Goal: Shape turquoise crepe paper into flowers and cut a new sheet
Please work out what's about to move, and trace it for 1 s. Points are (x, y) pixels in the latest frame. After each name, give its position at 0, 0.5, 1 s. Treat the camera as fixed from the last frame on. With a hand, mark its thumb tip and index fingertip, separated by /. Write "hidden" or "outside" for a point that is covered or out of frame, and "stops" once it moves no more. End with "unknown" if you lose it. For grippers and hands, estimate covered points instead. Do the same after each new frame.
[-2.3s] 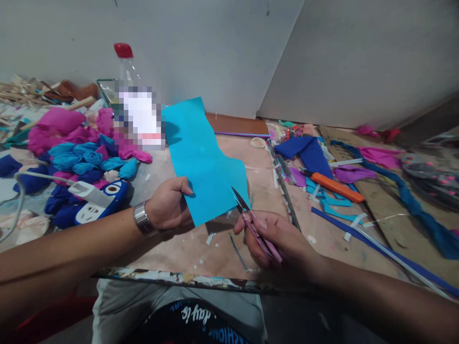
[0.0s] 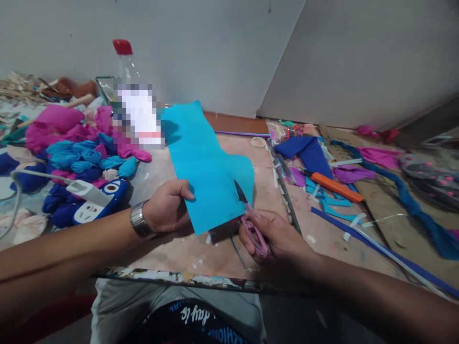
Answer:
right hand: (248, 207)/(248, 241) (244, 212)/(234, 231) (244, 210)/(234, 230)

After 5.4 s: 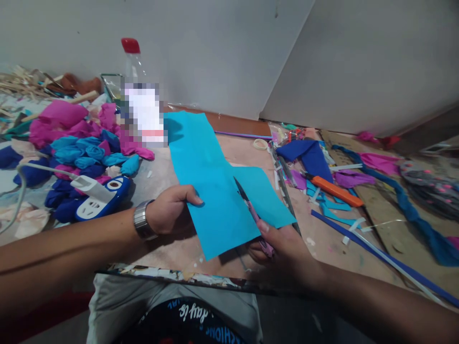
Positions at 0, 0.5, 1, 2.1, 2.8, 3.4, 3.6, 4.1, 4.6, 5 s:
left hand: (201, 202)/(235, 192) (202, 199)/(235, 193) (200, 200)/(233, 193) (205, 197)/(231, 191) (201, 198)/(228, 190) (202, 207)/(227, 200) (202, 207)/(231, 200) (201, 207)/(232, 197) (201, 207)/(228, 201) (204, 192)/(230, 185)
right hand: (253, 219)/(242, 216) (254, 223)/(237, 216) (253, 218)/(248, 223) (248, 217)/(243, 215) (251, 217)/(267, 238) (248, 215)/(260, 236) (250, 217)/(262, 247) (251, 215)/(264, 248) (249, 216)/(265, 256) (250, 214)/(257, 239)

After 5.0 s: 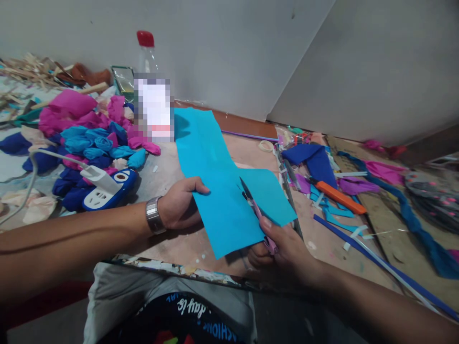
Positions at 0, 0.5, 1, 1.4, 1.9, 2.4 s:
left hand: (211, 190)/(238, 184) (210, 190)/(236, 183) (208, 189)/(238, 184) (209, 187)/(234, 176) (210, 192)/(240, 187) (206, 184)/(238, 179)
right hand: (258, 214)/(262, 239) (255, 217)/(263, 248) (258, 216)/(269, 251) (255, 220)/(272, 261) (257, 215)/(266, 237) (256, 220)/(272, 261)

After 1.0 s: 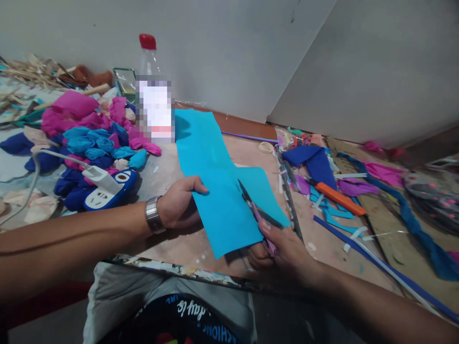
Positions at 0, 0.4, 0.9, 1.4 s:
right hand: (258, 217)/(269, 252) (255, 220)/(271, 261) (257, 215)/(266, 238) (255, 220)/(272, 261)

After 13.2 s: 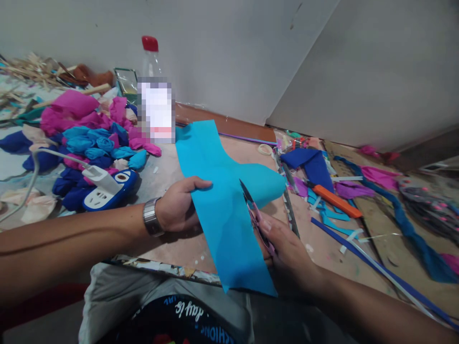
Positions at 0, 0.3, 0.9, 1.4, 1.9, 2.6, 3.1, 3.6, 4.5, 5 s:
pink-handled scissors: (257, 213) (256, 213) (256, 214) (256, 213) (257, 214) (257, 215) (258, 213) (257, 215) (259, 216) (262, 224)
left hand: (212, 183)/(233, 193) (212, 180)/(238, 191) (212, 181)/(237, 190) (215, 188)/(242, 198) (213, 180)/(233, 190) (214, 181)/(241, 196) (213, 183)/(239, 193) (211, 181)/(235, 190) (216, 187)/(237, 196) unknown
right hand: (253, 212)/(237, 223) (251, 213)/(230, 214) (252, 214)/(229, 214) (254, 217)/(241, 228) (256, 215)/(246, 229) (255, 217)/(248, 231) (259, 216)/(248, 228) (257, 216)/(251, 233) (261, 207)/(247, 224) (265, 210)/(250, 236)

